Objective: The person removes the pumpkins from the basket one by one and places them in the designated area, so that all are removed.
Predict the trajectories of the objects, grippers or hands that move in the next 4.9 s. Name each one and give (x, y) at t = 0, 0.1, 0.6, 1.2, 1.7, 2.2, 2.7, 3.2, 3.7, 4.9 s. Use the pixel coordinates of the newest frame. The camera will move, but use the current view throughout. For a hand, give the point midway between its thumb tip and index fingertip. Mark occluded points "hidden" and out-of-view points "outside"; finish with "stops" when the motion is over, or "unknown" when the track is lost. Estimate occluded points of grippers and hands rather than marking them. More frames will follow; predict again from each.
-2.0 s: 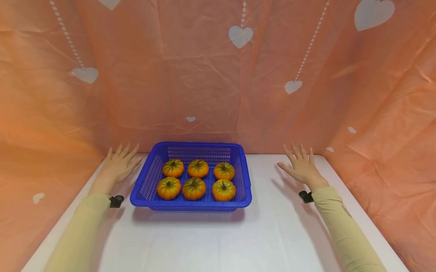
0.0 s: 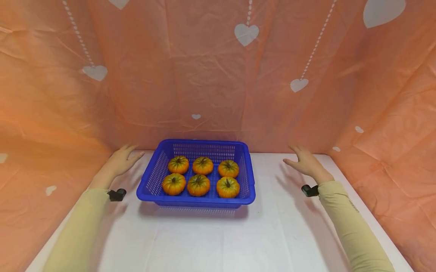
left hand: (138, 149) (138, 149) (136, 146) (137, 147) (146, 155) (147, 158) (149, 162) stops
right hand: (283, 152) (284, 153) (286, 150) (278, 146) (269, 138) (254, 137) (238, 138) (227, 140) (221, 148) (221, 163)

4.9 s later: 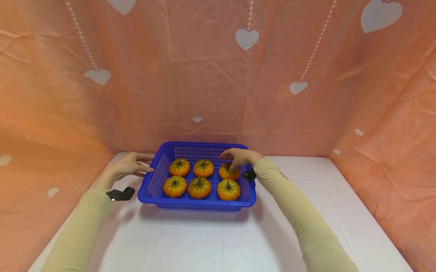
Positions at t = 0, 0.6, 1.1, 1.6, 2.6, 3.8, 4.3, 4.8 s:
small orange pumpkin: (229, 172) (229, 172) (227, 173) (224, 175) (223, 176) (237, 149) (255, 144) (267, 152)
right hand: (222, 165) (223, 166) (224, 171) (222, 174) (220, 175) (236, 147) (254, 142) (266, 150)

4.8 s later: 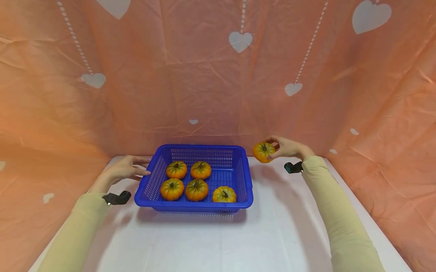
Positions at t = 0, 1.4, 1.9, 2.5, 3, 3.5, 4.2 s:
small orange pumpkin: (264, 153) (267, 167) (265, 168) stops
right hand: (263, 151) (267, 164) (265, 166) (263, 166) (262, 165) (269, 153) (256, 143)

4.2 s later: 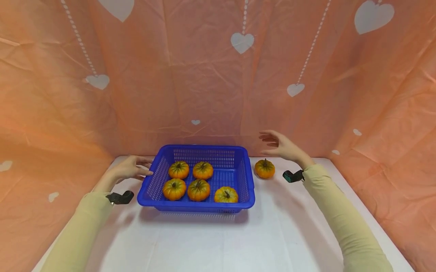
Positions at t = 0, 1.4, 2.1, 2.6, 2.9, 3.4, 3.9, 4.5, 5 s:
small orange pumpkin: (226, 196) (226, 196) (226, 196) (226, 196) (226, 196) (227, 196) (228, 195) (226, 190) (227, 177)
right hand: (258, 144) (216, 175) (217, 189) (219, 193) (219, 194) (221, 195) (222, 195) (221, 186) (221, 173)

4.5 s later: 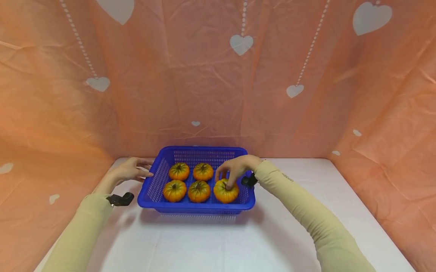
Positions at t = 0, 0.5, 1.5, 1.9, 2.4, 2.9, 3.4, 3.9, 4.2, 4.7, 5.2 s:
small orange pumpkin: (226, 191) (227, 178) (241, 163) (252, 159) (269, 158) (280, 160) (288, 160) (290, 163) (289, 166) (289, 169) (288, 171)
right hand: (221, 187) (221, 174) (235, 159) (247, 154) (265, 153) (278, 155) (285, 156) (287, 158) (287, 161) (286, 163) (285, 165)

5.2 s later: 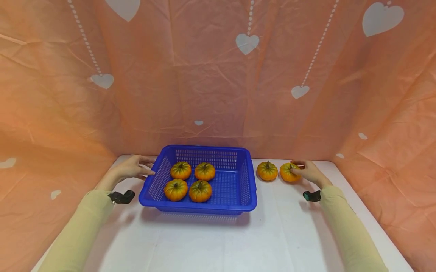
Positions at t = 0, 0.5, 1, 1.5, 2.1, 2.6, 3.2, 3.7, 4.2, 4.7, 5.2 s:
right hand: (288, 166) (287, 167) (287, 167) (292, 163) (290, 150) (271, 142) (251, 141) (236, 141) (224, 141) (218, 147) (211, 153)

